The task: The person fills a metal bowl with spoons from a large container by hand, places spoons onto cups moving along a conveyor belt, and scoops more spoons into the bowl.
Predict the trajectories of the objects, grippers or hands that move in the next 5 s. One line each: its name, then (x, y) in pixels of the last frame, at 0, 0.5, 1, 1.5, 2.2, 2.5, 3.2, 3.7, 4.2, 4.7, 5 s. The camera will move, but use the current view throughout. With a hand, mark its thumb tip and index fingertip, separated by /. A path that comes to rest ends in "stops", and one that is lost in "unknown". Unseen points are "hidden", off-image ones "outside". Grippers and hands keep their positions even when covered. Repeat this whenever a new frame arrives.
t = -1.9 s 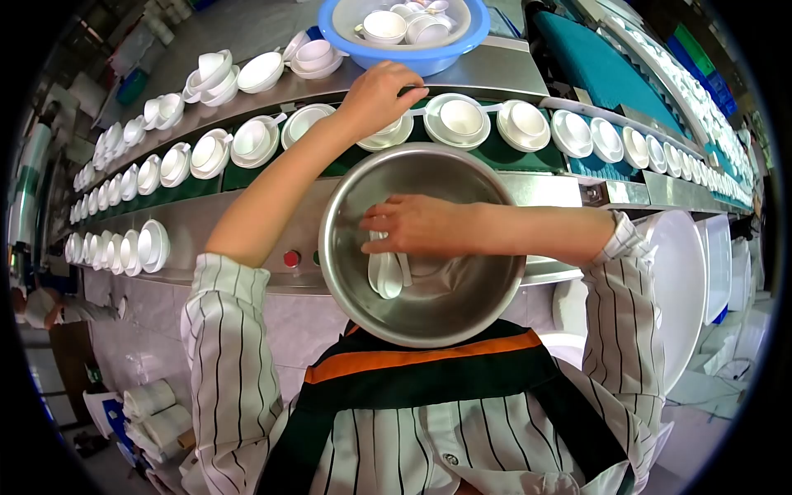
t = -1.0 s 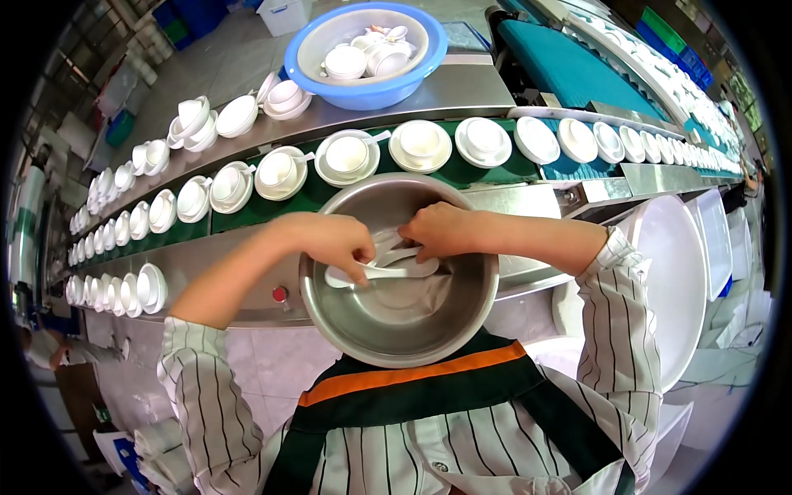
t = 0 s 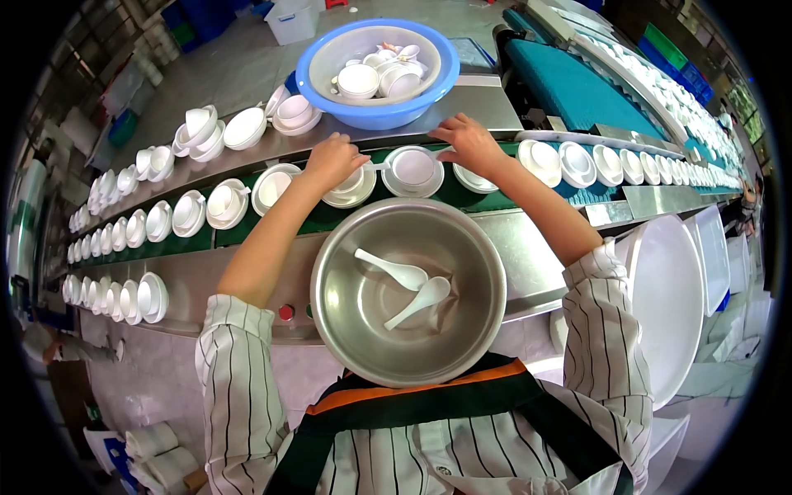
steel bowl: (408, 292) (408, 292) (408, 292) (408, 292) (583, 251) (628, 331) (542, 375) (534, 377) (602, 404) (607, 338) (542, 303)
white spoon: (396, 271) (434, 270) (496, 180) (525, 125) hidden hidden hidden hidden hidden hidden hidden
white spoon: (421, 302) (461, 293) (484, 143) hidden hidden hidden hidden hidden hidden hidden hidden
white spoon: hidden hidden hidden hidden hidden hidden hidden hidden hidden (657, 289) (592, 178)
left hand: (364, 161)/(352, 158) (423, 272)/(431, 259) (504, 181)/(498, 172) (529, 128)/(517, 120) (509, 251)/(506, 246) (614, 322)/(614, 310) (540, 367)/(548, 352) (524, 367)/(523, 365) (574, 390)/(576, 389) (578, 331)/(584, 313) (500, 325)/(503, 312)
right hand: (440, 150)/(440, 140) (480, 304)/(474, 298) (491, 143)/(488, 139) (531, 120)/(523, 121) (622, 268)/(615, 247) (633, 369)/(624, 357) (561, 409)/(558, 415) (532, 379)/(531, 379) (612, 412)/(619, 409) (648, 300)/(660, 274) (584, 172)/(580, 153)

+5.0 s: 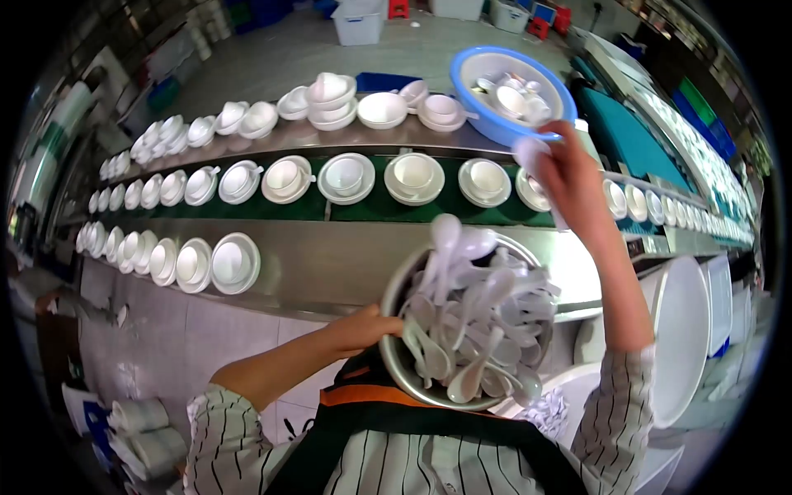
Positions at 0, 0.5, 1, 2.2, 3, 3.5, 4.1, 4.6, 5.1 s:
steel bowl: (468, 319) (390, 305) (391, 292) stops
white spoon: (535, 161) (376, 158) (292, 166) (292, 166) hidden hidden hidden hidden hidden
white spoon: hidden hidden (329, 241) (275, 164) hidden hidden hidden hidden hidden
white spoon: hidden hidden (368, 216) (331, 161) hidden hidden hidden hidden hidden
white spoon: hidden hidden hidden hidden (326, 154) (298, 167) hidden hidden hidden
white spoon: hidden hidden hidden (413, 235) (407, 128) (359, 162) hidden hidden hidden
white spoon: hidden hidden hidden hidden (349, 231) (349, 231) (353, 177) (336, 157) (311, 157)
white spoon: hidden hidden hidden hidden (406, 231) (406, 231) (440, 147) (407, 163) (371, 161)
left hand: (405, 333)/(419, 317) (319, 307)/(324, 307) (324, 243)/(334, 220) (338, 204)/(350, 189) (308, 150)/(307, 147) (342, 210)/(342, 198) (339, 168)/(338, 163) (336, 157)/(336, 147) (376, 250)/(372, 226)
right hand: (543, 161)/(538, 135) (318, 158)/(316, 153) (382, 225)/(378, 214) (432, 235)/(431, 222) (437, 124)/(432, 113) (382, 172)/(376, 159) (462, 129)/(467, 137) (411, 160)/(419, 144) (468, 191)/(463, 186)

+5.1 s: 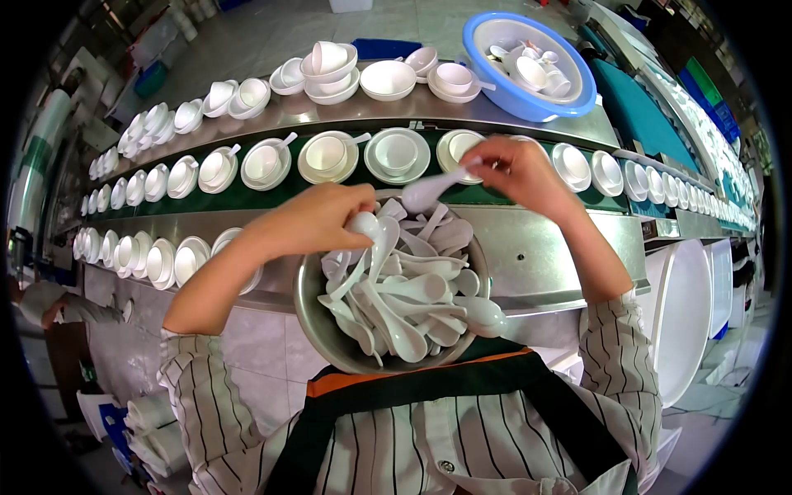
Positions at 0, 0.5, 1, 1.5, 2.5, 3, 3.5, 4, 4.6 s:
white spoon: (365, 225) (323, 150) (393, 111) (352, 118) (219, 157) hidden hidden hidden hidden
white spoon: (434, 186) (382, 139) hidden hidden hidden hidden hidden hidden hidden
white spoon: hidden (428, 222) (439, 206) (436, 138) hidden hidden hidden hidden hidden
white spoon: hidden hidden hidden hidden (399, 129) (363, 129) stops
white spoon: hidden hidden hidden hidden hidden (381, 226) (347, 105) (355, 145) (355, 145)
white spoon: hidden hidden hidden hidden hidden hidden (383, 244) (379, 207) (358, 126)
left hand: (368, 245)/(363, 216) (312, 161)/(313, 157) (382, 115)/(380, 111) (338, 123)/(341, 118) (290, 137)/(287, 130) (367, 237)/(368, 226) (351, 100)/(349, 96) (351, 132)/(347, 118) (328, 249)/(331, 232)
right hand: (476, 172)/(469, 165) (392, 154)/(389, 133) (467, 193)/(462, 184) (435, 143)/(433, 134) (411, 123)/(412, 118) (373, 123)/(370, 110) (403, 235)/(396, 223) (388, 248)/(373, 240) (362, 124)/(365, 122)

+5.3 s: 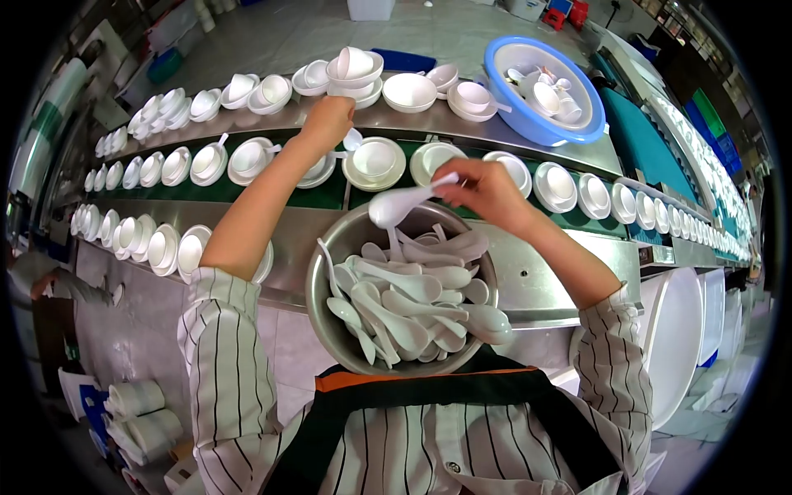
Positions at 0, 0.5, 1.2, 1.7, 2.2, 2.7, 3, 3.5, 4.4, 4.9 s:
white spoon: (351, 136) (362, 139) (318, 146) hidden hidden hidden hidden hidden hidden hidden
white spoon: (406, 200) (414, 138) (384, 151) (384, 151) hidden hidden hidden hidden hidden hidden
white spoon: hidden hidden hidden (413, 242) (393, 126) (401, 151) (401, 151) (401, 151) hidden hidden
white spoon: hidden hidden hidden (528, 159) (473, 150) (462, 166) (462, 166) hidden hidden hidden
white spoon: hidden hidden hidden hidden hidden (427, 236) (428, 206) (384, 163) (443, 146) (423, 170)
white spoon: hidden hidden hidden hidden hidden (468, 252) (478, 188) (448, 166) hidden hidden
white spoon: hidden hidden hidden hidden hidden hidden hidden (463, 254) (507, 140) (496, 164)
left hand: (347, 124)/(345, 119) (359, 143)/(352, 125) (383, 234)/(380, 226) (400, 217)/(397, 216) (389, 114)/(394, 115) (432, 228)/(430, 217) (424, 225)/(419, 219) (388, 161)/(385, 155) (438, 155)/(435, 143) (475, 270)/(474, 258)
right hand: (444, 193)/(439, 182) (428, 136)/(433, 130) (467, 196)/(479, 191) (531, 144)/(522, 147) (472, 152)/(471, 145) (479, 258)/(478, 242) (508, 179)/(503, 172) (458, 182)/(454, 169) (510, 133)/(506, 133) (534, 250)/(531, 242)

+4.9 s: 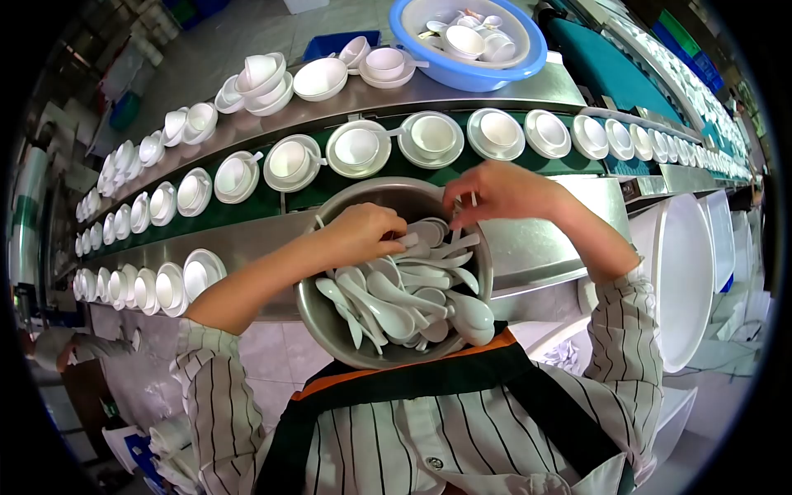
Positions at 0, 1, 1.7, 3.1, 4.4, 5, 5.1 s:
white spoon: (403, 240) (366, 123) (307, 135) hidden hidden hidden hidden
white spoon: (457, 225) (447, 125) (388, 130) hidden hidden hidden hidden
white spoon: hidden hidden hidden (367, 156) (281, 148) hidden hidden
white spoon: hidden hidden hidden (412, 207) (347, 127) hidden hidden
white spoon: hidden hidden hidden hidden (390, 135) (374, 126) (374, 126)
left hand: (399, 252)/(399, 238) (370, 125)/(363, 116) (412, 110)/(408, 104) (366, 139)/(359, 108) (350, 245)/(357, 240) (320, 121)/(317, 115) (334, 104)/(331, 96)
right hand: (459, 217)/(456, 208) (449, 134)/(443, 120) (479, 237)/(472, 220) (440, 209)/(435, 200) (402, 144)/(393, 132) (435, 220)/(414, 198) (440, 219)/(421, 202)

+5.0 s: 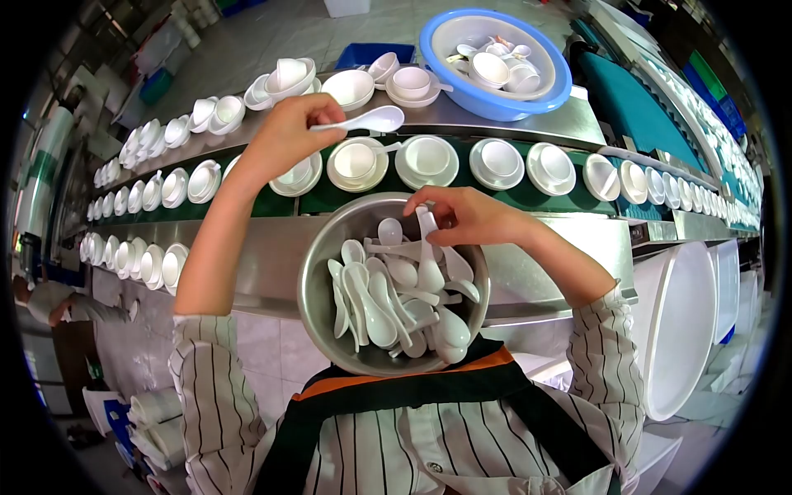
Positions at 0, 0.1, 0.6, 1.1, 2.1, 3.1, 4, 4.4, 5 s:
white spoon: (428, 251) (432, 256) (468, 145) (452, 157) (478, 148) hidden hidden hidden hidden
white spoon: (402, 250) (402, 250) (446, 125) (420, 156) (412, 156) hidden hidden hidden hidden
white spoon: hidden hidden hidden hidden hidden (380, 124) (316, 148) stops
white spoon: hidden hidden hidden hidden hidden (469, 122) (396, 148) (396, 148) hidden
white spoon: hidden hidden hidden hidden hidden hidden (391, 244) (403, 120) (363, 141)
white spoon: hidden hidden hidden hidden hidden hidden hidden (373, 275) (382, 121)
left hand: (339, 135)/(337, 128) (356, 119)/(353, 111) (389, 134)/(402, 115) (448, 145)/(449, 154) (366, 154)/(363, 129) (355, 123)/(354, 121) (350, 299)/(355, 286) (370, 278)/(374, 266) (385, 105)/(375, 110)
right hand: (435, 242)/(418, 219) (440, 242)/(425, 224) (485, 118)/(485, 120) (453, 128)/(448, 124) (478, 153)/(474, 142) (472, 117)/(471, 117) (431, 268)/(422, 264) (397, 126)/(398, 121) (415, 111)/(413, 109)

